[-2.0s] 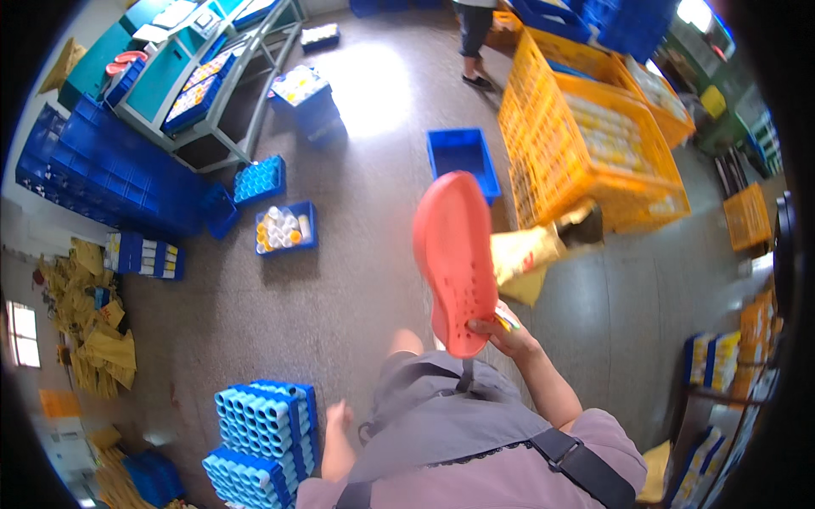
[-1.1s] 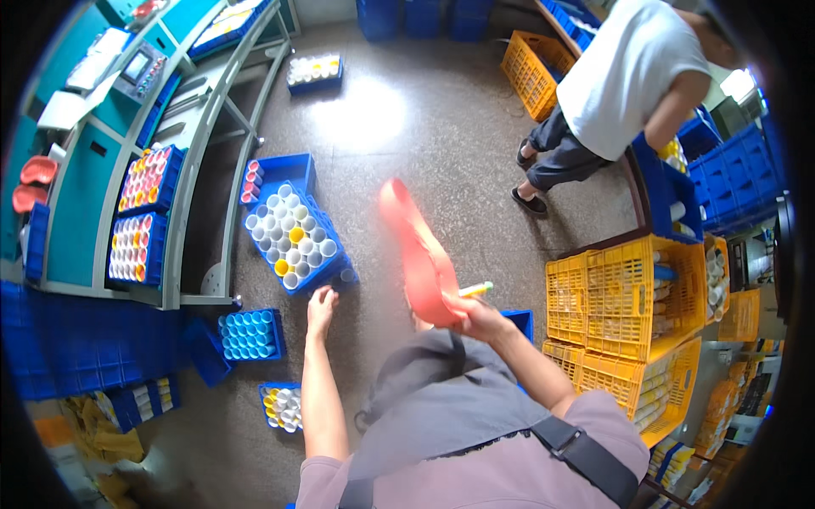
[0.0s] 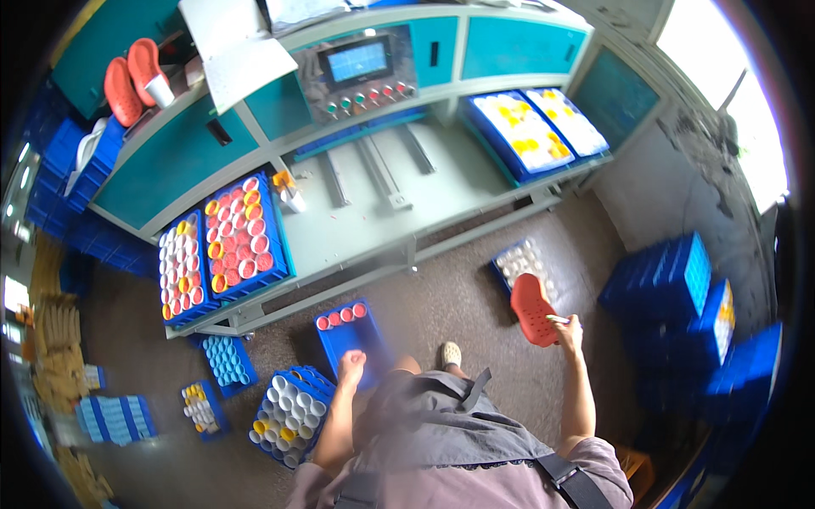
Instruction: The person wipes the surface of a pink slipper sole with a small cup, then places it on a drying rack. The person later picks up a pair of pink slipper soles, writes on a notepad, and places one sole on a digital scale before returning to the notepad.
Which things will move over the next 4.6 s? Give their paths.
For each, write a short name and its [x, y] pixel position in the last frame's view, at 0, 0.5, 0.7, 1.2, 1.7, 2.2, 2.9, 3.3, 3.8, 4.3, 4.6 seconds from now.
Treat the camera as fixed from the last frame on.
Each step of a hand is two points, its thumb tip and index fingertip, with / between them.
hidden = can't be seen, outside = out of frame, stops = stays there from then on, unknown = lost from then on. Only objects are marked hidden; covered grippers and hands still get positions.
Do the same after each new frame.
pink slipper sole: [534, 309] [548, 164] [542, 141] [538, 131] [537, 129] [530, 124] stops
bunch of pens: [558, 319] [561, 179] [555, 161] [515, 140] [452, 115] [359, 90] [246, 72] [256, 78] [258, 82] [244, 90] [244, 90]
left hand: [364, 357]/[364, 357] [402, 339]/[402, 341] [399, 328]/[397, 338] [317, 249]/[311, 258] [208, 122]/[202, 133] [220, 114]/[223, 108] [231, 101]/[237, 94] [237, 99]/[243, 93] [239, 100]/[245, 96] [220, 118]/[235, 112] [220, 118]/[234, 113]
right hand: [554, 321]/[564, 321] [556, 179]/[553, 183] [551, 154]/[548, 155] [537, 137]/[536, 139] [546, 151]/[552, 153] [353, 89]/[349, 77] [242, 87]/[234, 76] [250, 91]/[239, 84] [252, 93]/[244, 87] [240, 100]/[242, 91] [239, 101]/[245, 92]

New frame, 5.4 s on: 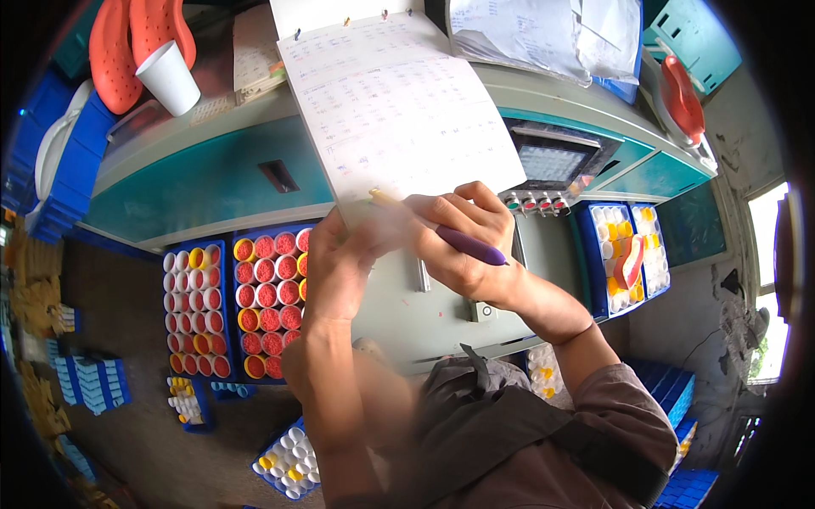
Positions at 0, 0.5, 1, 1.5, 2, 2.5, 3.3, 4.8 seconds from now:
bunch of pens: [439, 229] [435, 236] [432, 232] [436, 230] [435, 234] [478, 218] [462, 161] [459, 164]
left hand: [369, 215]/[373, 197] [374, 212]/[380, 201] [380, 211]/[385, 196] [385, 211]/[391, 195] [387, 213]/[397, 196] [394, 213]/[400, 189] [392, 214]/[394, 175] [392, 213]/[396, 179]
right hand: [415, 237]/[407, 227] [415, 241]/[405, 233] [413, 244]/[403, 233] [419, 244]/[409, 233] [422, 243]/[411, 238] [439, 220]/[442, 202] [394, 172]/[421, 177] [394, 179]/[421, 183]

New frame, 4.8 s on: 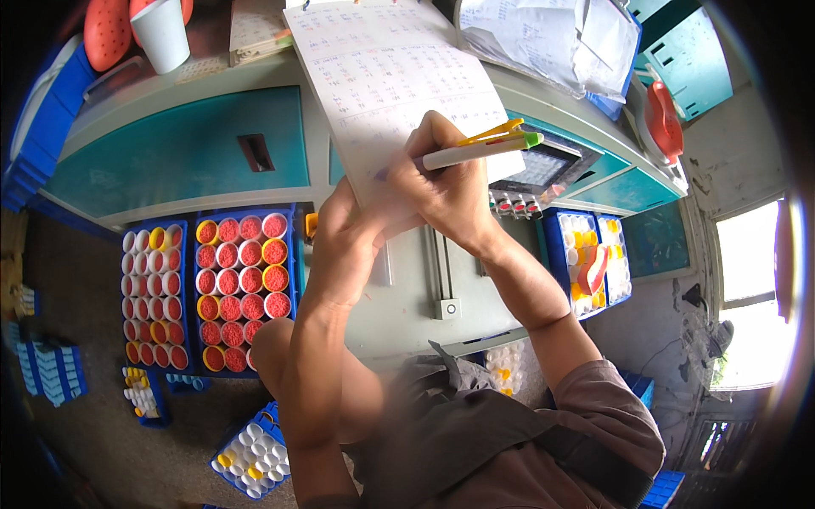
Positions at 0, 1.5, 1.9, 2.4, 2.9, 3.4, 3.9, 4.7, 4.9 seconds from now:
pink slipper sole: [593, 268] [593, 268] [590, 268] [585, 268] [580, 245] [578, 213] [541, 155] [519, 120] [517, 121]
bunch of pens: [461, 153] [571, 271] [580, 296] [577, 292] [580, 302] [592, 298] [597, 255] [587, 223] [584, 223]
white ring-bound notepad: [397, 99] [355, 110] [328, 99] [317, 99] [307, 103] [328, 108] [367, 112] [393, 120] [395, 121]
left hand: [384, 196]/[389, 162] [234, 169]/[274, 151] [220, 175]/[245, 154] [200, 194]/[231, 168] [214, 193]/[221, 168] [241, 224]/[246, 183] [287, 226]/[292, 190] [334, 226]/[338, 191] [328, 221]/[341, 192]
right hand: [392, 161]/[419, 168] [579, 258]/[582, 265] [581, 290]/[580, 301] [578, 288]/[581, 290] [574, 285]/[567, 276] [582, 286]/[567, 268] [595, 246]/[540, 206] [571, 201]/[532, 180] [572, 208]/[528, 184]

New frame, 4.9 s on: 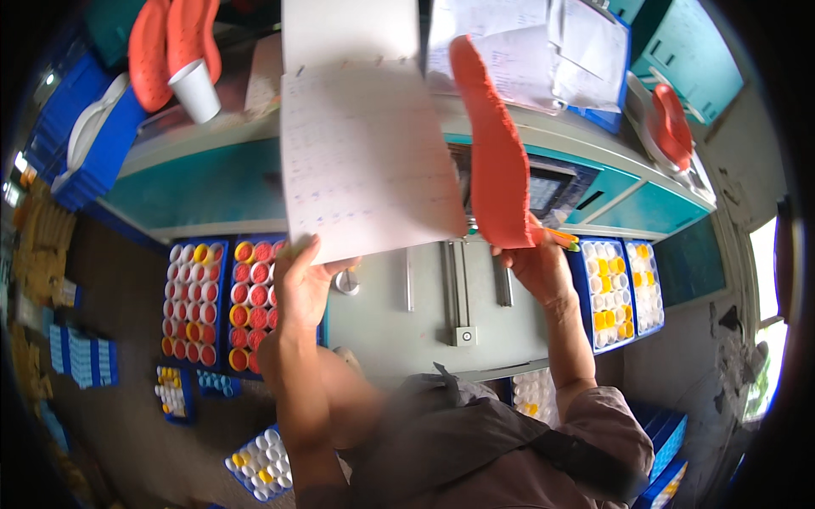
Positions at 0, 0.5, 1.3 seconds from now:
pink slipper sole: [494, 146] [493, 141] [337, 45]
bunch of pens: [558, 238] [551, 242] [472, 81]
left hand: [313, 239]/[327, 218] [310, 241]/[318, 219] [348, 241]/[350, 210]
right hand: [539, 224]/[500, 206] [540, 223]/[502, 202] [426, 77]/[389, 88]

